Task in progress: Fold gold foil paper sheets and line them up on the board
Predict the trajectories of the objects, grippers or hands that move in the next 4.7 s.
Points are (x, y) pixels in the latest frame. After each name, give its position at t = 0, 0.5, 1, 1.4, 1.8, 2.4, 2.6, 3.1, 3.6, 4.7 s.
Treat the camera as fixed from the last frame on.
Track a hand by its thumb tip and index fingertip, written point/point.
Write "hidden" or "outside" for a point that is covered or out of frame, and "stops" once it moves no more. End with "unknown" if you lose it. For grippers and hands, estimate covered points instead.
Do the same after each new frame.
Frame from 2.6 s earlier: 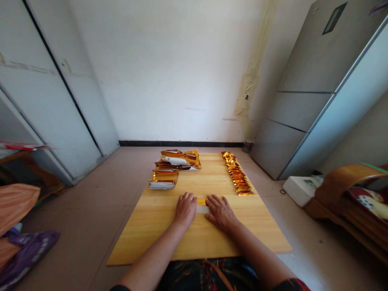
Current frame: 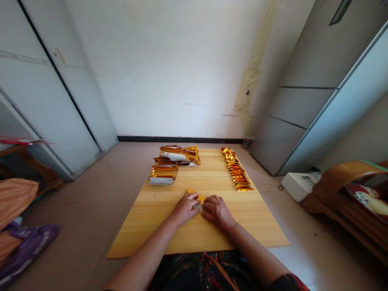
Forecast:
left hand: (197, 210)/(202, 204) (196, 208)/(200, 205) (196, 206)/(198, 208) (196, 203)/(198, 205) (196, 201)/(198, 203) (195, 203)/(197, 205) stops
right hand: (202, 212)/(203, 209) (200, 207)/(203, 207) (205, 206)/(204, 206) (204, 203)/(204, 205) (204, 202)/(204, 204) (205, 202)/(205, 204) (205, 202)/(205, 204) (206, 202)/(205, 204) (201, 204)/(204, 204) (207, 203)/(201, 203)

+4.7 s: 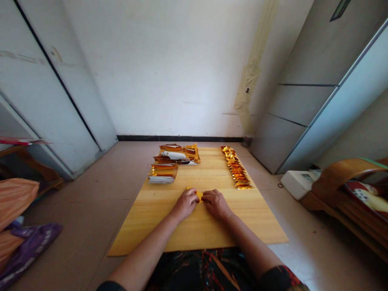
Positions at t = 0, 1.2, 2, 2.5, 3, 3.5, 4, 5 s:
right hand: (207, 201)/(201, 201) (197, 203)/(198, 203) (196, 203)/(198, 203) (198, 205)/(198, 204) (195, 201)/(197, 203) (196, 201)/(197, 203) (197, 196)/(199, 199) (196, 194)/(197, 196)

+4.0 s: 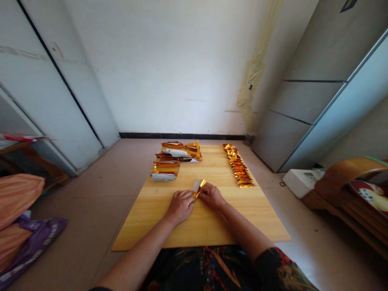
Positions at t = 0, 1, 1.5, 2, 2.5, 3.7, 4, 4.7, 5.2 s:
left hand: (192, 203)/(197, 200) (191, 201)/(196, 202) (190, 204)/(197, 199) (191, 204)/(199, 200) (192, 204)/(199, 201) (191, 204)/(199, 201) (191, 204)/(199, 201) (191, 194)/(197, 195) (190, 194)/(191, 196)

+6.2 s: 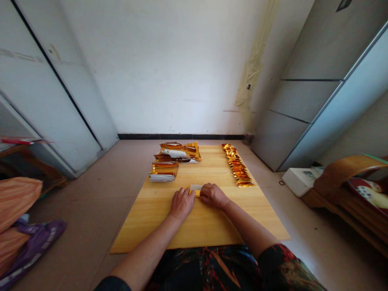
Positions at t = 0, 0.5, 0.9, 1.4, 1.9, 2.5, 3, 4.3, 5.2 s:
right hand: (201, 196)/(202, 197) (203, 193)/(200, 193) (203, 193)/(202, 195) (200, 191)/(202, 192) (199, 191)/(202, 191) (201, 190)/(202, 190) (200, 192)/(201, 189) stops

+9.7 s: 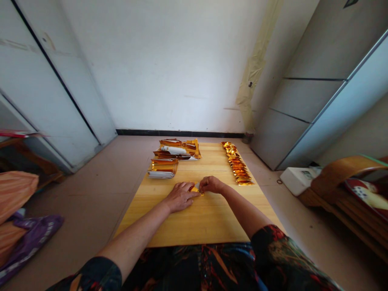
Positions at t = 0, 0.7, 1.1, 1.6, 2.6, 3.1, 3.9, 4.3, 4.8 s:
right hand: (203, 191)/(200, 192) (205, 189)/(201, 188) (203, 191)/(200, 187) (201, 187)/(201, 189) (203, 187)/(202, 188) (203, 186)/(203, 188) (205, 192)/(205, 188) stops

